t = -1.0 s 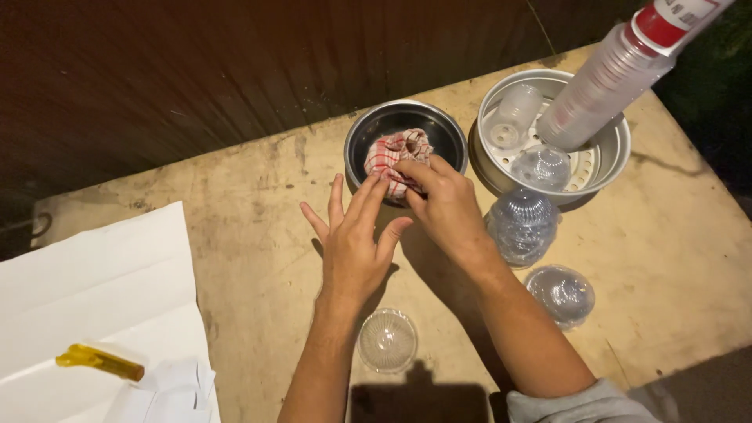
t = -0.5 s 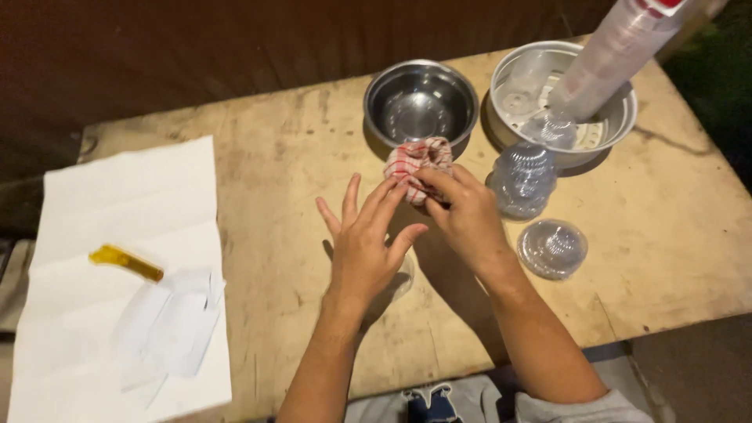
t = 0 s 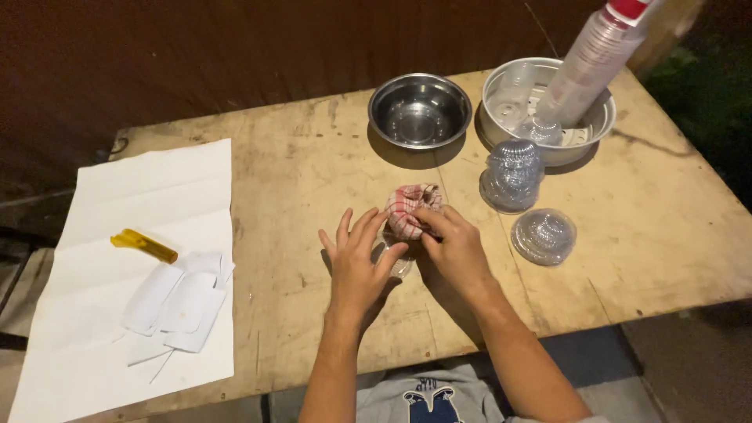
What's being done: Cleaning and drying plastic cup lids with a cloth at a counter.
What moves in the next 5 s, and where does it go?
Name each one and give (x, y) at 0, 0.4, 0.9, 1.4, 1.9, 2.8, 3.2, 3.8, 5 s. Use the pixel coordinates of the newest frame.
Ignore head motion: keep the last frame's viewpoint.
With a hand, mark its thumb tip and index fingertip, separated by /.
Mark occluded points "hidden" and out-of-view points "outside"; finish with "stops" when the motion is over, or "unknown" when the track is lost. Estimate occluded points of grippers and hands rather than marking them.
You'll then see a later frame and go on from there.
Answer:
red and white checkered cloth: (412, 208) (415, 208) (422, 205) (425, 205) (405, 226) (416, 210) (420, 204) (415, 220) (409, 238)
clear plastic dome lid: (394, 256) (394, 256) (387, 246) (384, 229) (392, 232) (398, 237) (398, 238) (387, 232) (396, 237)
left hand: (408, 247)/(388, 215) (414, 267)/(387, 221) (406, 265)/(387, 221) (401, 249)/(379, 210) (406, 257)/(395, 218) (412, 261)/(400, 219) (412, 260)/(401, 218) (403, 254)/(396, 215) (407, 261)/(402, 219)
right hand: (422, 234)/(412, 212) (423, 234)/(414, 216) (426, 229)/(420, 210) (432, 227)/(424, 208) (426, 239)/(403, 234) (432, 227)/(419, 227) (436, 221)/(421, 223) (444, 234)/(432, 193) (426, 249)/(405, 224)

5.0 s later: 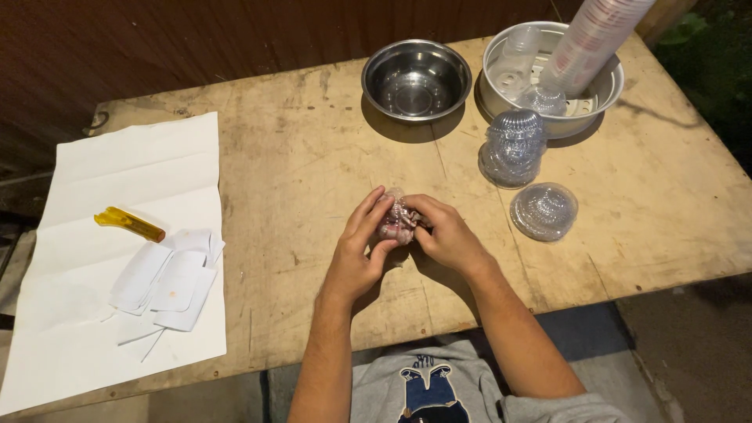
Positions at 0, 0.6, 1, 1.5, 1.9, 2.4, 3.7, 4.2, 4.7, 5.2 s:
red and white checkered cloth: (402, 217) (406, 207) (406, 201) (401, 216) (400, 217) (404, 214) (405, 215) (403, 217) (402, 215) (410, 201)
left hand: (399, 240)/(393, 197) (399, 240)/(394, 198) (387, 232)/(379, 192) (393, 234)/(382, 192) (398, 237)/(388, 194) stops
right hand: (420, 229)/(397, 203) (425, 215)/(406, 192) (436, 211)/(415, 190) (426, 217)/(402, 210) (420, 217)/(397, 219) (417, 213)/(400, 213) (420, 220)/(403, 222) (415, 220)/(400, 223) (410, 219)/(397, 218) (416, 205)/(405, 201)

